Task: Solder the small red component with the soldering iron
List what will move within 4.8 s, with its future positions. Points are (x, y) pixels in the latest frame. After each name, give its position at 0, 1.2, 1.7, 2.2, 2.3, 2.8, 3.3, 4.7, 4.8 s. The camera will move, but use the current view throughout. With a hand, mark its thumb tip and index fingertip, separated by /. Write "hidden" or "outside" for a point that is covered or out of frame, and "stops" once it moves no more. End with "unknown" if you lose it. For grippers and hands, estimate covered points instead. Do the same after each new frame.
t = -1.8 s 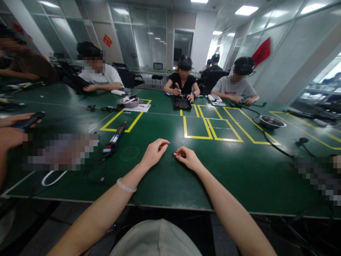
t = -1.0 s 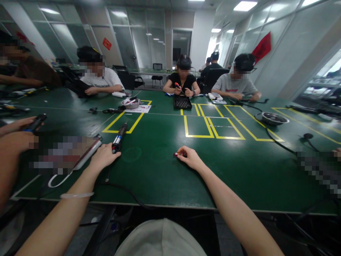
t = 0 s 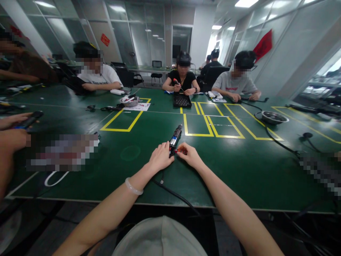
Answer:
black corded soldering iron with blue label: (175, 140) (173, 140) (142, 135) (121, 132) (121, 132) (122, 131) (117, 135) stops
left hand: (172, 156)/(170, 144) (172, 153)/(170, 141) (141, 147)/(137, 138) (121, 144)/(118, 137) (121, 145)/(118, 139) (123, 139)/(121, 138) (176, 149)/(176, 146) (167, 143)/(170, 142) (155, 137)/(159, 136)

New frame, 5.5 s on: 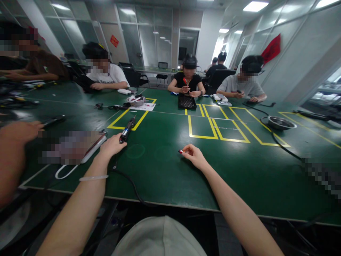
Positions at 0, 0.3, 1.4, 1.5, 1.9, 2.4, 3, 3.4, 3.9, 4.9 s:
black corded soldering iron with blue label: (127, 132) (130, 133) (182, 140) (182, 140) (181, 140) (179, 140) (157, 135) (130, 130) (127, 130) (125, 132)
small red component: (181, 151) (180, 152) (180, 154) (180, 154) hidden hidden hidden hidden hidden (173, 149)
left hand: (127, 143)/(124, 137) (133, 144)/(129, 134) (179, 157)/(180, 144) (179, 157)/(180, 143) (182, 154)/(179, 144) (179, 153)/(177, 142) (157, 147)/(154, 138) (129, 141)/(125, 134) (127, 143)/(124, 140) (176, 146)/(175, 144)

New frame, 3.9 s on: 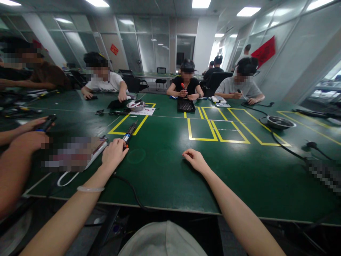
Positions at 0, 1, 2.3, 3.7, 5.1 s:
black corded soldering iron with blue label: (128, 136) (126, 138) (126, 138) (137, 139) (181, 143)
small red component: hidden (172, 153) (179, 156) stops
left hand: (128, 148)/(124, 145) (175, 149)/(175, 148) (179, 158)/(180, 152) (139, 151)/(133, 144) (180, 160)/(179, 148)

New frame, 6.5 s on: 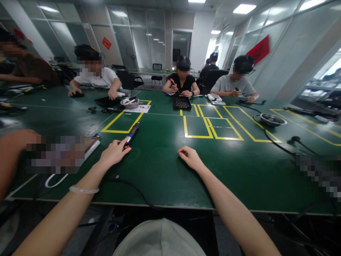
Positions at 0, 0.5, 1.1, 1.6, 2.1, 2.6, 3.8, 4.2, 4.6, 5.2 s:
black corded soldering iron with blue label: (130, 136) (122, 134) (118, 136) (118, 136) (118, 136) (118, 136) (124, 136) (151, 138) (173, 142) (174, 142)
small red component: hidden hidden (137, 142) (176, 154) stops
left hand: (130, 147)/(128, 138) (121, 148)/(118, 144) (137, 140)/(138, 138) (175, 155)/(177, 152) (174, 156)/(178, 153) (174, 156)/(175, 154) (126, 150)/(122, 144) (152, 154)/(150, 145) (172, 159)/(171, 148) (174, 159)/(173, 147)

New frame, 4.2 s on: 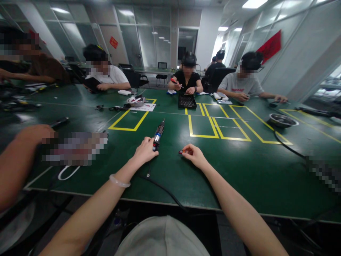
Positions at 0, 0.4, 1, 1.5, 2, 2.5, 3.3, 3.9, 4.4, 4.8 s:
black corded soldering iron with blue label: (158, 136) (180, 141) (181, 141) (181, 141) (181, 140) (166, 137) (126, 130) (126, 129) (124, 132) (124, 132)
small red component: (181, 152) (182, 152) (180, 153) hidden hidden hidden hidden hidden (140, 143) (178, 152)
left hand: (157, 152)/(155, 142) (178, 158)/(177, 147) (179, 158)/(178, 145) (181, 155)/(178, 144) (180, 155)/(177, 144) (164, 150)/(160, 140) (126, 141)/(121, 133) (126, 140)/(122, 139) (142, 137)/(142, 136) (182, 148)/(180, 148)

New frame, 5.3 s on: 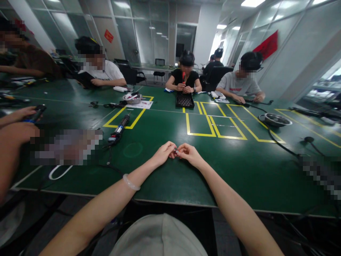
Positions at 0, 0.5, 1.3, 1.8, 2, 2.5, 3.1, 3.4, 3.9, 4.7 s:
black corded soldering iron with blue label: (119, 129) (119, 129) (119, 129) (121, 127) (120, 127) (151, 134) (176, 139) stops
left hand: (176, 145)/(176, 149) (176, 153)/(177, 151) (175, 151)/(175, 145) (125, 138)/(116, 131) (121, 141)/(115, 134) (152, 149)/(148, 139) (175, 156)/(174, 144) stops

